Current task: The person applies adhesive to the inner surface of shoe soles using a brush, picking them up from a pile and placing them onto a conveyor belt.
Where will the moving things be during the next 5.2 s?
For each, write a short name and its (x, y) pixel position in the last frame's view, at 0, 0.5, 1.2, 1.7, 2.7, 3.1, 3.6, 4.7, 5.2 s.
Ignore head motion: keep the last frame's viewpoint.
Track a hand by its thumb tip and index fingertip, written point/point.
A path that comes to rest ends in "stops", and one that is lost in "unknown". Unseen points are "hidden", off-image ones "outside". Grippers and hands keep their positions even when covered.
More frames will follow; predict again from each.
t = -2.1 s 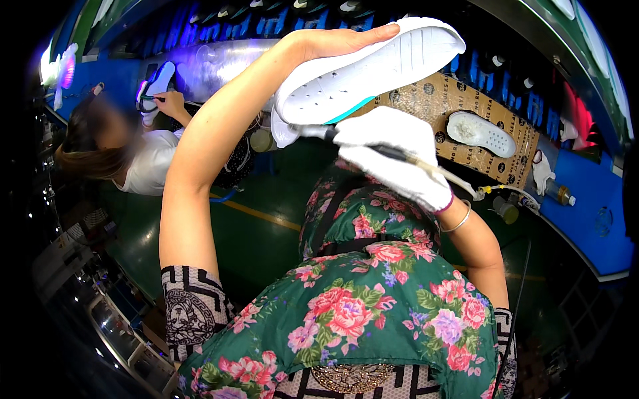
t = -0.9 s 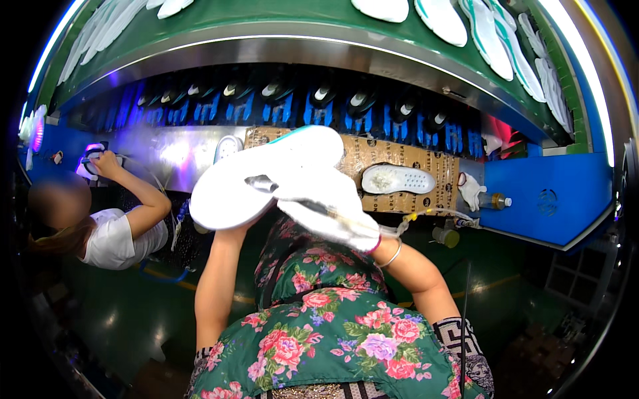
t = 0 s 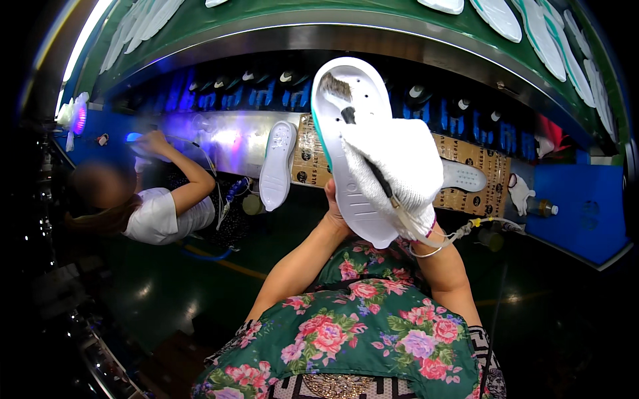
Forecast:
glue brush with black handle and feed tube: (365, 152) (351, 158) (364, 155) (341, 201) (362, 190) (358, 194) (363, 184) (380, 166) (401, 168)
white shoe sole with teal stripe: (357, 152) (340, 134) (321, 123) (316, 121) (323, 113) (353, 116) (341, 110) (305, 157) (305, 157)
left hand: (326, 178)/(368, 153) (315, 163)/(359, 137) (286, 147)/(345, 112) (276, 143)/(355, 113) (267, 107)/(348, 102) (278, 86)/(379, 98) (291, 95)/(355, 102) (276, 130)/(273, 117) outside
right hand: (348, 163)/(342, 137) (345, 165)/(344, 145) (356, 177)/(357, 149) (335, 205)/(329, 196) (351, 198)/(350, 188) (343, 204)/(341, 194) (354, 190)/(352, 178) (381, 167)/(381, 160) (400, 168)/(400, 160)

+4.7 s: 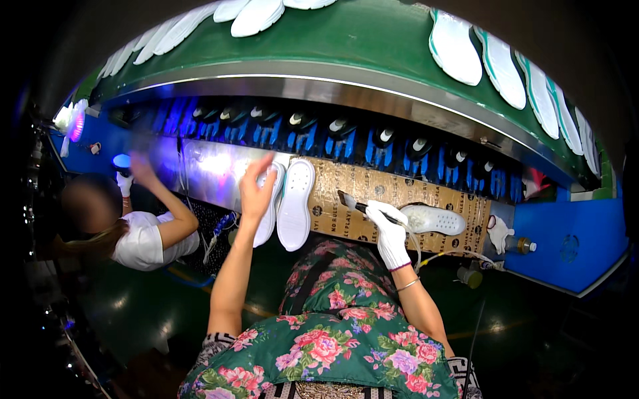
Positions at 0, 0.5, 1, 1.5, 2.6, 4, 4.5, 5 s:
glue brush with black handle and feed tube: (369, 210) (389, 214) (412, 204) (372, 214) (353, 208) (324, 247) (332, 229) (320, 252)
white shoe sole with teal stripe: (259, 16) (309, 22) (258, 215) (327, 227) (313, 201) (280, 157) (312, 151) (328, 162)
left hand: (275, 169)/(273, 156) (298, 30)/(296, 22) (198, 158)/(209, 141) (279, 201)/(347, 208) (273, 192)/(312, 170) (232, 143)/(310, 135) (263, 112)/(337, 124) (313, 110)/(349, 128)
right hand: (370, 212)/(371, 205) (388, 214)/(389, 206) (413, 209)/(413, 194) (359, 219)/(360, 205) (339, 223)/(336, 208) (320, 247)/(315, 237) (324, 238)/(319, 225) (313, 255)/(306, 246)

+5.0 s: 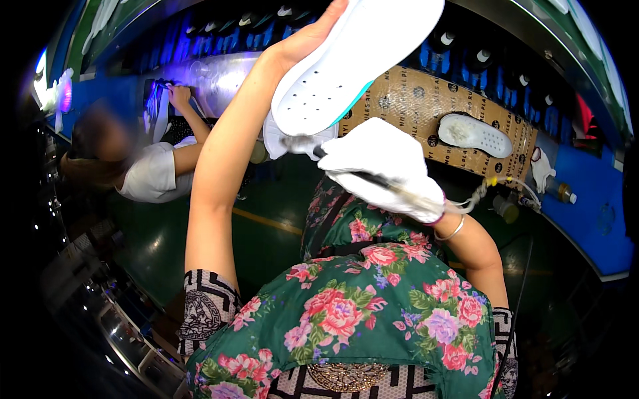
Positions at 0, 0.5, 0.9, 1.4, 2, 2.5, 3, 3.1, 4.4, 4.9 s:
glue brush with black handle and feed tube: (347, 167) (360, 132) (360, 139) (410, 88) (393, 127) (400, 84) (374, 91) (389, 86) (385, 107) (365, 166)
white shoe sole with teal stripe: (354, 55) (358, 69) (348, 59) (355, 88) (338, 79) (372, 86) (354, 68) (353, 72) (339, 28) (348, 33)
left hand: outside/(380, 17) (383, 26)/(369, 44) (352, 1)/(369, 31) (349, 75)/(374, 68) (275, 106)/(359, 65) (331, 107)/(381, 91) (330, 96)/(374, 78) (326, 95)/(372, 75) (277, 55)/(364, 15) (272, 29)/(389, 23)
right hand: (339, 170)/(329, 159) (345, 145)/(340, 131) (356, 146)/(351, 131) (396, 88)/(395, 76) (383, 132)/(383, 116) (380, 88)/(386, 55) (372, 118)/(380, 81) (366, 125)/(378, 70) (370, 126)/(367, 108) (357, 169)/(353, 156)

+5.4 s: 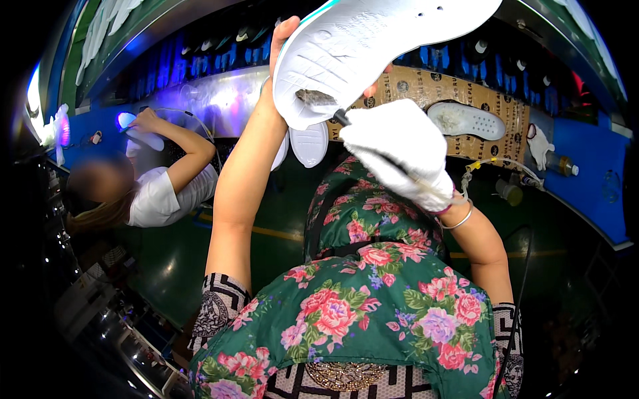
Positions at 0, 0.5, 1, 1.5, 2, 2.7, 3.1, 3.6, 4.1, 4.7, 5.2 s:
glue brush with black handle and feed tube: (364, 140) (382, 139) (484, 121) (437, 132) (429, 111) (359, 116) (357, 91) (328, 120) (326, 124) (318, 165) (318, 167)
white shoe sole with teal stripe: (361, 35) (355, 43) (346, 46) hidden hidden hidden hidden hidden hidden hidden hidden
white shoe sole with teal stripe: hidden hidden outside outside outside (331, 159) (329, 136) (312, 118) (288, 87) (263, 73) (254, 72)
left hand: (273, 17)/(378, 28) (283, 37)/(356, 36) (242, 82)/(373, 48) outside (151, 50)/(148, 41) (284, 133)/(367, 130) (295, 128)/(357, 102) (273, 116)/(338, 87) (248, 107)/(295, 74) (223, 96)/(304, 60) (209, 89)/(282, 44)
right hand: (356, 149)/(347, 137) (366, 143)/(364, 126) (471, 122)/(475, 103) (437, 132)/(437, 122) (436, 111)/(431, 100) (356, 126)/(356, 104) (347, 104)/(335, 80) (328, 122)/(312, 108) (319, 136)/(307, 119) (312, 164)/(297, 155) (312, 166)/(297, 161)

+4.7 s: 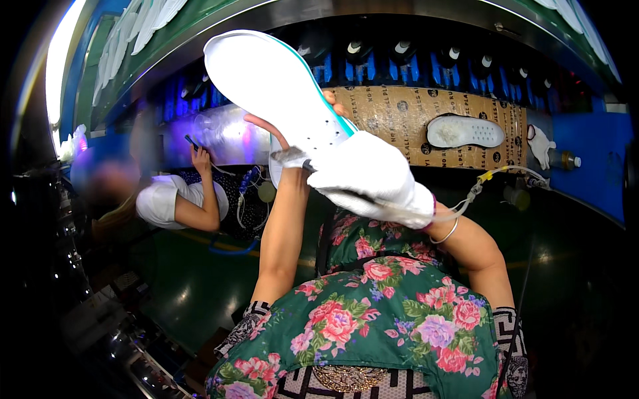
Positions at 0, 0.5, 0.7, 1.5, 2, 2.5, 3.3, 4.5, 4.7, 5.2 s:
glue brush with black handle and feed tube: (337, 183) (337, 185) (351, 158) (340, 170) (341, 167) (345, 161) (375, 142) (344, 115) (358, 108) (345, 138)
white shoe sole with teal stripe: (283, 100) (276, 99) (275, 94) (303, 79) (324, 88) (311, 89) (309, 142) (343, 92) (340, 95) (321, 83)
left hand: (241, 120)/(316, 86) (228, 114)/(298, 72) (225, 110)/(299, 76) (260, 45)/(347, 57) (328, 37)/(351, 56) (330, 39)/(351, 59) (284, 123)/(331, 101) (332, 127)/(379, 107) (324, 127)/(373, 102) (281, 121)/(345, 71)
right hand: (331, 182)/(319, 174) (331, 184)/(319, 180) (339, 176)/(331, 164) (332, 175)/(319, 165) (333, 173)/(325, 161) (343, 166)/(333, 154) (366, 149)/(361, 139) (338, 133)/(337, 103) (341, 130)/(342, 105) (338, 143)/(335, 114)

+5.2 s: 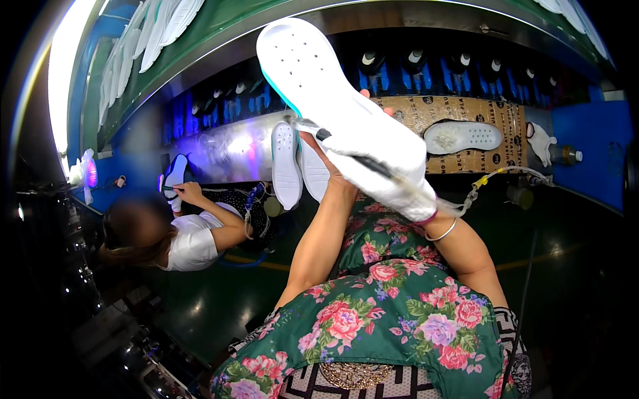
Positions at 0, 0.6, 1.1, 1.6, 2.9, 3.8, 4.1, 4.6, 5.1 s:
glue brush with black handle and feed tube: (349, 151) (354, 187) (366, 169) (366, 200) (463, 144) (421, 143) (440, 127) (342, 149) (351, 123)
white shoe sole with teal stripe: (324, 100) (307, 100) (315, 90) (335, 84) (337, 108) hidden hidden hidden hidden
white shoe sole with teal stripe: hidden hidden hidden hidden outside outside (209, 106) (340, 190) (333, 163)
left hand: (290, 136)/(347, 86) (269, 127)/(327, 77) (260, 110)/(335, 68) (265, 90)/(361, 67) (255, 150)/(361, 91) (250, 9)/(247, 4) (140, 164)/(133, 155) (287, 155)/(331, 140) (288, 167)/(350, 133)
right hand: (343, 155)/(338, 128) (349, 191)/(337, 176) (358, 183)/(348, 171) (356, 205)/(347, 196) (460, 149)/(461, 132) (419, 142)/(419, 133) (444, 126)/(439, 114) (344, 160)/(336, 140) (342, 135)/(332, 117)

